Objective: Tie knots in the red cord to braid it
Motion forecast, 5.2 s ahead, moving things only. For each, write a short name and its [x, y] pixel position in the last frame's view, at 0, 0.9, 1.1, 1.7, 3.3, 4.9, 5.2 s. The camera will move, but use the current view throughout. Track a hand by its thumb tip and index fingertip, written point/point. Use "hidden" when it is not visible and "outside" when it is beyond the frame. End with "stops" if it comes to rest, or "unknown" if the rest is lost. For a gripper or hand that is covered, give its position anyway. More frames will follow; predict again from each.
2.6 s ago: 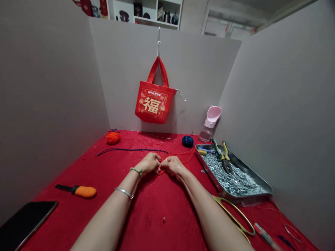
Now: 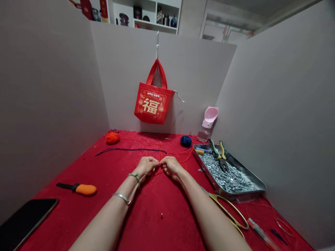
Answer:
left hand: [159, 162]/[159, 164] [144, 171]/[148, 173] [126, 171]/[128, 173] [159, 162]/[160, 154] [160, 159]/[158, 162] [159, 165]/[161, 165] unknown
right hand: [162, 164]/[163, 163] [161, 161]/[164, 162] [161, 161]/[164, 162] [161, 160]/[163, 162] [148, 191]/[153, 190] [161, 161]/[163, 162] [160, 161]/[165, 162]

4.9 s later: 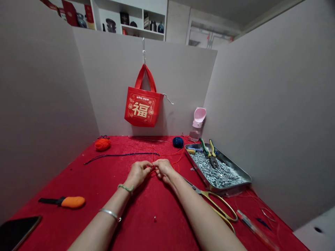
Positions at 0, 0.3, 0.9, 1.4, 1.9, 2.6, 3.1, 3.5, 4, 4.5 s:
red cord: [153, 167] [152, 167] [153, 169] [153, 168] [152, 169] [151, 168] [146, 170] [150, 169] stops
right hand: [153, 164]/[156, 165] [153, 164]/[157, 165] [154, 164]/[158, 166] [153, 164]/[156, 166] [154, 167]/[157, 168] [155, 173]/[154, 174] [145, 171]/[148, 174] [150, 166]/[148, 166] [152, 167]/[153, 167] [154, 168]/[155, 167]

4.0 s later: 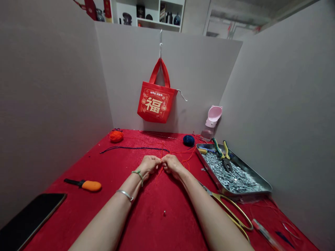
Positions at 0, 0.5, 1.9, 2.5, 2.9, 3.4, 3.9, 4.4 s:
left hand: [161, 161]/[162, 163] [162, 162]/[162, 164] [163, 161]/[163, 152] [161, 161]/[162, 162] [165, 160]/[163, 162] [165, 158]/[165, 161] stops
right hand: [163, 162]/[163, 163] [164, 163]/[165, 162] [165, 159]/[169, 162] [164, 164]/[167, 165] [165, 163]/[168, 165] [165, 165]/[168, 167] [172, 165]/[173, 166] [161, 172]/[165, 174]

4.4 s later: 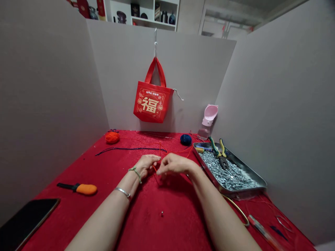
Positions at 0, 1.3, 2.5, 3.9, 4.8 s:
left hand: [161, 158]/[160, 160] [160, 163]/[160, 165] [156, 161]/[158, 153] [160, 160]/[157, 162] [162, 159]/[160, 161]
right hand: [158, 173]/[163, 175] [162, 163]/[163, 162] [160, 160]/[163, 162] [162, 165]/[165, 166] [161, 160]/[161, 160]

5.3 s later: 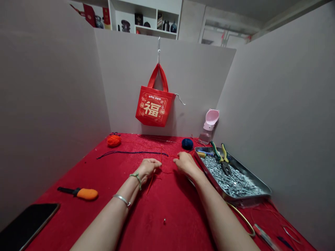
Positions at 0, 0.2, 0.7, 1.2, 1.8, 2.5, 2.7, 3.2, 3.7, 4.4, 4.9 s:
left hand: [161, 163]/[161, 166] [162, 163]/[161, 166] [161, 166]/[159, 169] [159, 169]/[161, 169] [154, 173]/[158, 174] [142, 174]/[143, 176] [130, 171]/[133, 172] [160, 169]/[162, 161] [161, 169]/[161, 159] [158, 168]/[161, 167] [164, 166]/[162, 168]
right hand: [173, 162]/[174, 162] [162, 165]/[160, 164] [163, 167]/[162, 169] [163, 167]/[164, 168] [160, 165]/[164, 167] [161, 165]/[165, 167] [162, 165]/[165, 167] [161, 165]/[164, 167] [159, 163]/[165, 167] [160, 167]/[163, 170] [162, 169]/[165, 171]

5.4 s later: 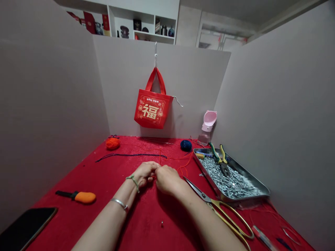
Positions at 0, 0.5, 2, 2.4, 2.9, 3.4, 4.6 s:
left hand: [161, 168]/[160, 168] [162, 164]/[159, 166] [158, 171]/[158, 172] [156, 180]/[160, 182] [129, 182]/[132, 185] [161, 171]/[161, 167] [160, 166]/[157, 169]
right hand: [159, 179]/[157, 176] [159, 170]/[158, 167] [161, 170]/[160, 173] [159, 168]/[162, 171] [161, 168]/[164, 171] [160, 166]/[162, 170] [160, 174]/[160, 178]

